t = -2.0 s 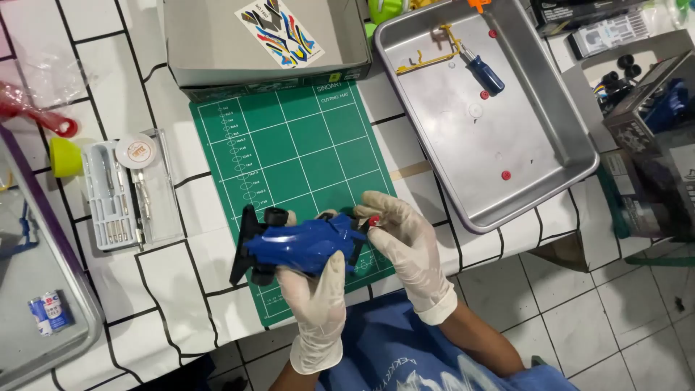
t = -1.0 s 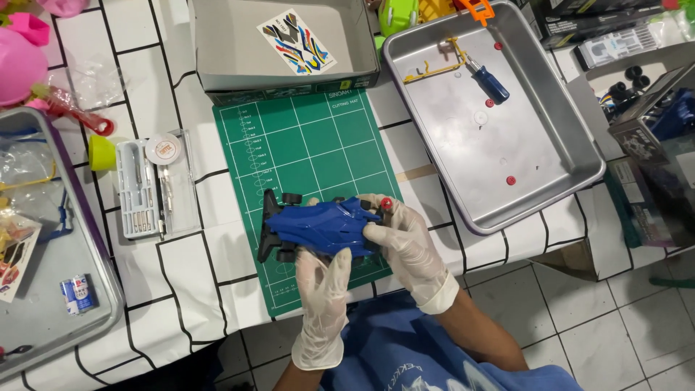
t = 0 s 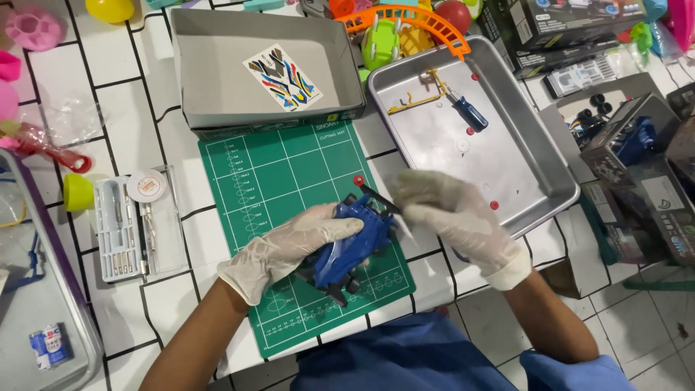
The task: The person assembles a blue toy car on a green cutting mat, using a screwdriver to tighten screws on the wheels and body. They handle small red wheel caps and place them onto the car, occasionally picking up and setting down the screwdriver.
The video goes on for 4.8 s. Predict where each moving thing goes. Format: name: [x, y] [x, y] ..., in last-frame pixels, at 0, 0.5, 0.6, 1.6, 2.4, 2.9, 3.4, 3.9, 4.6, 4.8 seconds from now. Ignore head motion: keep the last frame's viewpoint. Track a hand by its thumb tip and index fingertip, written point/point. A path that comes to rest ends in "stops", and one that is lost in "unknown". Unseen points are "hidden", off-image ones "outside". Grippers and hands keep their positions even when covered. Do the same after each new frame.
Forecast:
blue toy car: [351, 243] [337, 210] [336, 210] [342, 217] [339, 224] [337, 224] [342, 218] [309, 204] [298, 227] [304, 233]
blue-handled screwdriver: [465, 109] [465, 108] [466, 110] [407, 216] [399, 228] [392, 230] [406, 229] [388, 198] [393, 206] [385, 207]
small red wheel cap: [359, 180] [323, 159] [325, 158] [357, 197] [365, 219] [364, 223] [368, 226] [357, 245] stops
left hand: [374, 232]/[383, 227] [364, 197]/[362, 179] [361, 202]/[358, 184] [356, 221]/[357, 166] [354, 238]/[360, 178] [354, 240]/[358, 178] [348, 236]/[363, 180] [323, 202]/[315, 156] [305, 204]/[282, 170] [313, 207]/[306, 184]
right hand: [396, 213]/[396, 179] [466, 123]/[474, 104] [473, 121]/[477, 106] [389, 223]/[399, 201] [394, 234]/[389, 218] [392, 239]/[384, 220] [398, 236]/[393, 218] [379, 203]/[382, 184] [386, 205]/[387, 190] [378, 208]/[381, 192]

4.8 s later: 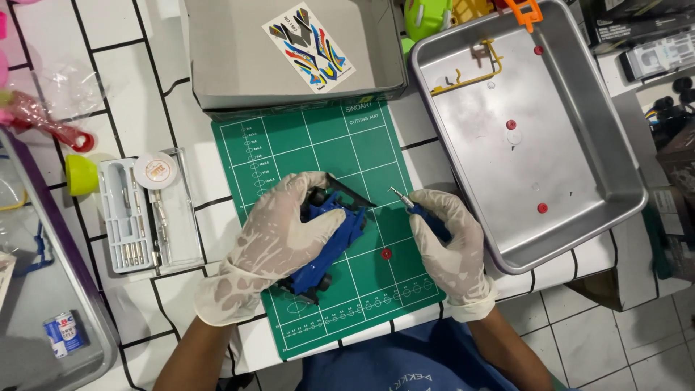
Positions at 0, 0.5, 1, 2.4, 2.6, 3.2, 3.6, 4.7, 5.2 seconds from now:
blue toy car: [327, 239] [343, 252] [346, 252] [340, 260] [339, 261] [340, 260] [353, 249] [350, 256] [340, 257]
blue-handled screwdriver: [421, 215] [418, 211] [400, 227] [404, 263] [401, 267] [398, 199] [380, 186] stops
small red wheel cap: [386, 254] [386, 254] [386, 254] hidden hidden [368, 202] [355, 200] stops
left hand: [338, 212]/[330, 181] [352, 205]/[339, 178] [367, 206]/[360, 196] [367, 232]/[340, 208] [372, 229]/[338, 192] [350, 223]/[338, 200] [371, 296]/[326, 205] [357, 222]/[338, 201] [357, 205]/[355, 202]
right hand: [413, 216]/[417, 196] [404, 211]/[410, 193] [386, 226]/[386, 211] [387, 264]/[390, 245] [393, 265]/[393, 246] [366, 204]/[367, 196] [354, 197]/[359, 197] [349, 193]/[359, 192] [353, 191]/[362, 181]

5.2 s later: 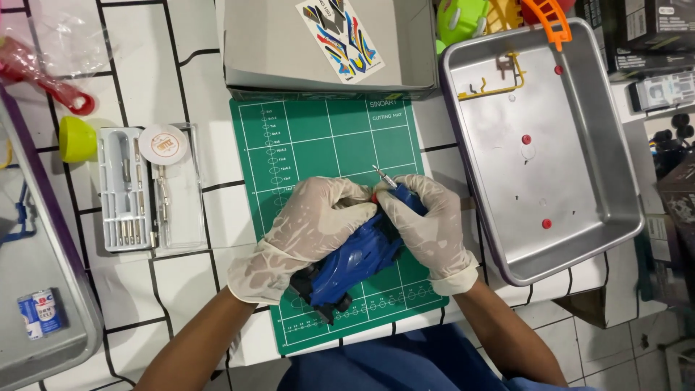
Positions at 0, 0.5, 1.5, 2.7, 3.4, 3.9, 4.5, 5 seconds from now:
blue-handled screwdriver: [400, 192] [411, 186] [399, 197] [407, 193] [467, 197] [519, 188] [509, 191] [509, 191]
left hand: [378, 204]/[375, 200] [373, 197]/[371, 202] [372, 201]/[373, 200] [376, 195]/[375, 199] [371, 192]/[380, 191] [371, 200]/[391, 193] [372, 202]/[389, 197] [367, 205]/[388, 200]
right hand: [373, 189]/[383, 180] [383, 187]/[383, 181] [371, 199]/[386, 164] [380, 193]/[392, 176] [444, 198]/[439, 183] [509, 191]/[512, 172] [547, 180]/[549, 155] [528, 166]/[529, 147]

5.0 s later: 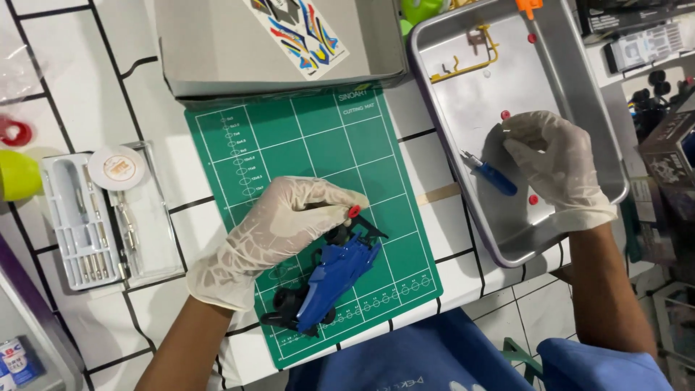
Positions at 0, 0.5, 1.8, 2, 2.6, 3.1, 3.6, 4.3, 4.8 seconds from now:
small red wheel cap: [354, 211] [352, 212] [359, 215] [362, 219] [359, 216] [362, 219] [367, 221] [345, 209] [339, 206]
left hand: [345, 212]/[367, 204] [345, 212]/[363, 206] [345, 210]/[361, 206] [343, 209]/[361, 207] [345, 208]/[358, 205] [347, 209]/[359, 204] [345, 207]/[356, 208] [333, 207]/[334, 213] [332, 204]/[331, 213]
right hand: [509, 147]/[509, 127] [414, 219]/[425, 190] [364, 230]/[386, 200] [369, 242]/[391, 203] [367, 231]/[388, 204] [377, 227]/[387, 218] [395, 224]/[386, 229] [354, 215]/[369, 180] [358, 210]/[382, 173]

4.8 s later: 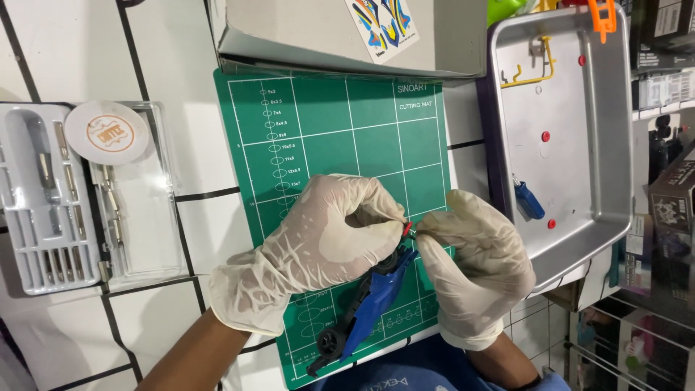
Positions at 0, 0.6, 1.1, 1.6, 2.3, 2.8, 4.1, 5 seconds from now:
blue toy car: [369, 304] [368, 297] [373, 295] [370, 296] [368, 296] [367, 297] [366, 272] [366, 272]
blue-handled screwdriver: [527, 198] [523, 196] [524, 253] [470, 261] [459, 257] [439, 252] [484, 253] [563, 248]
small red wheel cap: [407, 229] [401, 223] [403, 225] [405, 227] [401, 225] [398, 226] [400, 206] [400, 206]
left hand: [398, 226]/[397, 235] [401, 227]/[418, 217] [407, 225]/[421, 219] [410, 223]/[419, 222] [409, 223]/[416, 221] [404, 224]/[409, 227] [392, 214]/[404, 201] outside
right hand: [420, 232]/[462, 198] [533, 206]/[538, 183] [519, 266]/[515, 229] [465, 264]/[463, 233] [454, 259]/[464, 233] [442, 263]/[448, 227] [508, 252]/[474, 276] [569, 256]/[567, 247]

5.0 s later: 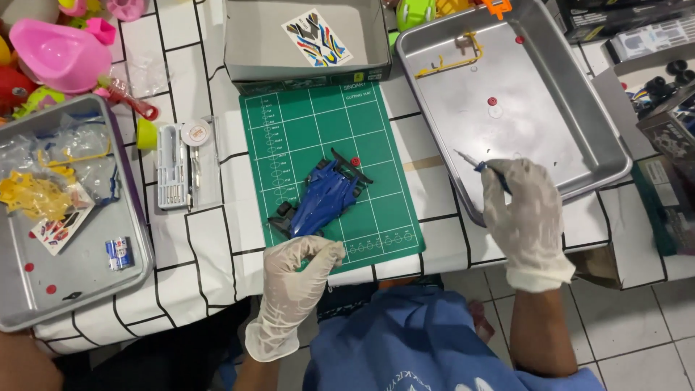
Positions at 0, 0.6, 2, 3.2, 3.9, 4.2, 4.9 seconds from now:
small red wheel cap: [355, 162] [354, 160] [344, 152] [341, 149] stops
left hand: [337, 245]/[340, 258] [317, 133]/[317, 127] [327, 135]/[327, 127] [320, 131]/[322, 129] [315, 125]/[314, 110] [318, 125]/[319, 108] [335, 175]/[304, 138]
right hand: [488, 172]/[497, 172] [367, 160]/[360, 157] [340, 143]/[345, 133] [334, 141]/[348, 124] [351, 122]/[358, 116] [339, 141]/[345, 129] [372, 142]/[376, 117]

